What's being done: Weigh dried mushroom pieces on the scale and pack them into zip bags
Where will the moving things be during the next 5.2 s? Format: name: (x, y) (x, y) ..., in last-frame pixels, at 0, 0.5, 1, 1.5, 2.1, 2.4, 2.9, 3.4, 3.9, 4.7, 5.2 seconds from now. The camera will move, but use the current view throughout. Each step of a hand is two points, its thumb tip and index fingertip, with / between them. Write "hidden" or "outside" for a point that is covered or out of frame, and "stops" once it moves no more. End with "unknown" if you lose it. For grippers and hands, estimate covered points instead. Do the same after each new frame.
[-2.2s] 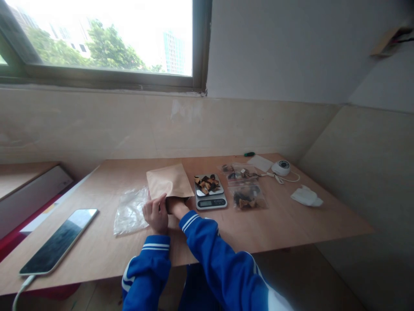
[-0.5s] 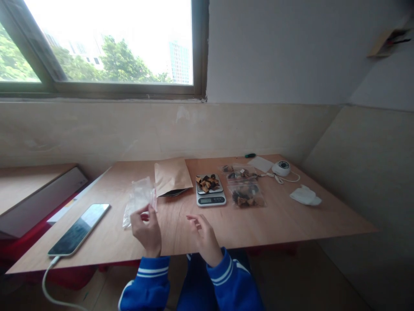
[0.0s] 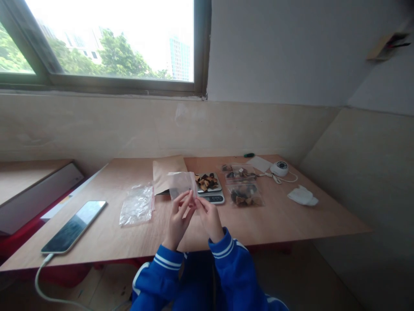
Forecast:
clear zip bag: (182, 186) (201, 187) (188, 194) (189, 195) (189, 194) (189, 195) (188, 197) stops
pile of dried mushroom pieces: (206, 181) (206, 181) (206, 181) (206, 177) (202, 180) (204, 180) (195, 181) (189, 195) (187, 199) stops
left hand: (192, 208)/(192, 194) (189, 195)/(190, 197) (182, 196)/(181, 196) stops
right hand: (195, 199)/(189, 197) (216, 184)/(212, 187) (210, 187)/(208, 179) (207, 180)/(207, 175) (204, 178)/(202, 176) (204, 189)/(201, 184) (198, 179)/(195, 174) (197, 184)/(195, 174) (202, 180)/(200, 173) (202, 168)/(197, 168) (208, 175)/(204, 173)

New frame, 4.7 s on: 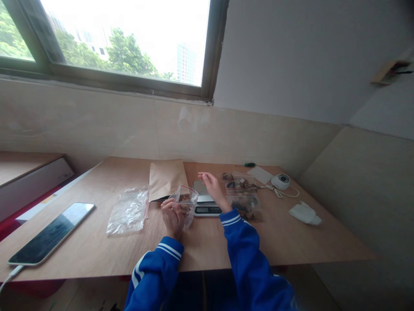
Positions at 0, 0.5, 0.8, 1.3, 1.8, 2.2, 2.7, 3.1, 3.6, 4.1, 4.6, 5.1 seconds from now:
clear zip bag: (185, 207) (185, 207) (184, 206) (191, 210) (198, 218) (202, 217) (203, 215) (203, 217) stops
pile of dried mushroom pieces: (184, 210) (184, 211) (184, 210) (189, 213) (198, 220) (201, 219) (202, 218) (202, 219) (200, 221) stops
right hand: (203, 176)/(198, 175) (209, 183)/(204, 181) (197, 188)/(193, 183) (199, 202)/(198, 193) (218, 207)/(215, 208) (220, 208)/(217, 207) (224, 208)/(221, 207) (225, 208)/(222, 207) (217, 210)/(215, 208) (220, 208)/(216, 207) (217, 211)/(215, 206) (215, 210)/(213, 211)

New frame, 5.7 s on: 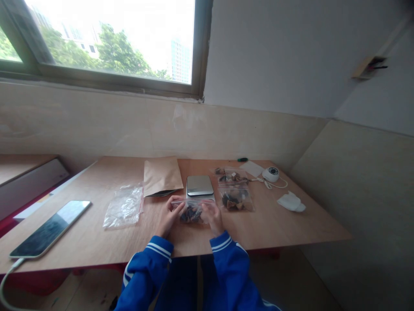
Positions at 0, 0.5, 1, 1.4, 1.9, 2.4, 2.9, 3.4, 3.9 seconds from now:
clear zip bag: (193, 211) (192, 213) (191, 215) (191, 216) (188, 214) (187, 214) (188, 213) (214, 209) (235, 205)
pile of dried mushroom pieces: (191, 213) (191, 215) (190, 218) (190, 219) (187, 217) (186, 216) (187, 216) (214, 212) (234, 207)
left hand: (185, 202)/(183, 201) (186, 204)/(185, 205) (188, 206)/(188, 205) (188, 206)/(188, 206) (186, 205)/(187, 205) (186, 205)/(187, 205) (184, 204)/(186, 204) (166, 197)/(172, 203) (162, 197)/(168, 199)
right hand: (203, 204)/(202, 202) (202, 203)/(202, 203) (198, 206)/(197, 205) (199, 205)/(198, 204) (187, 206)/(189, 208) (192, 204)/(189, 208) (192, 203)/(191, 207) (218, 195)/(217, 200) (235, 199)/(238, 190)

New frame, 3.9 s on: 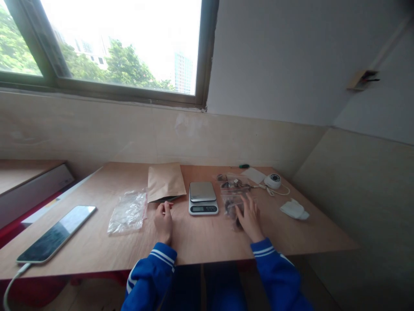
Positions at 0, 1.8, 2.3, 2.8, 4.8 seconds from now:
handful of dark dried mushroom pieces: hidden hidden (171, 208) (171, 207) (201, 190)
left hand: (166, 203)/(171, 206) (162, 202)/(164, 199) (166, 202)/(166, 199) (164, 202)/(163, 199) (162, 202)/(163, 198)
right hand: (238, 206)/(240, 197) (162, 203)/(158, 202) (177, 208)/(170, 202) (179, 210)/(169, 207) unknown

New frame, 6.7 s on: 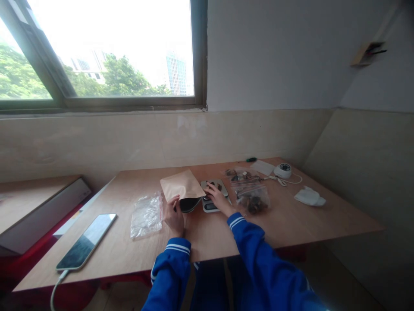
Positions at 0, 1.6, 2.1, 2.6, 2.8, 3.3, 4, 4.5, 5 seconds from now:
right hand: (209, 195)/(202, 190) (171, 198)/(168, 194) unknown

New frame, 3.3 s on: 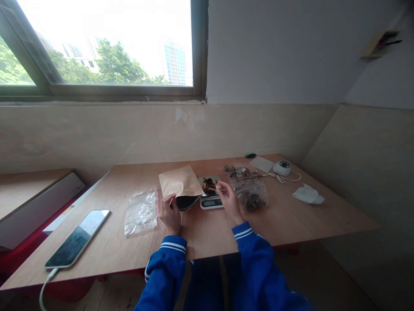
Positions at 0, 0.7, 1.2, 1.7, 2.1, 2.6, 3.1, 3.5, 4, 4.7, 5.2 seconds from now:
dark dried mushroom piece: hidden hidden hidden hidden (182, 204) (212, 197) (221, 191) (220, 188) (219, 188) (217, 187) (219, 184)
right hand: (219, 190)/(218, 183) (217, 201)/(208, 195) (177, 203)/(172, 200) unknown

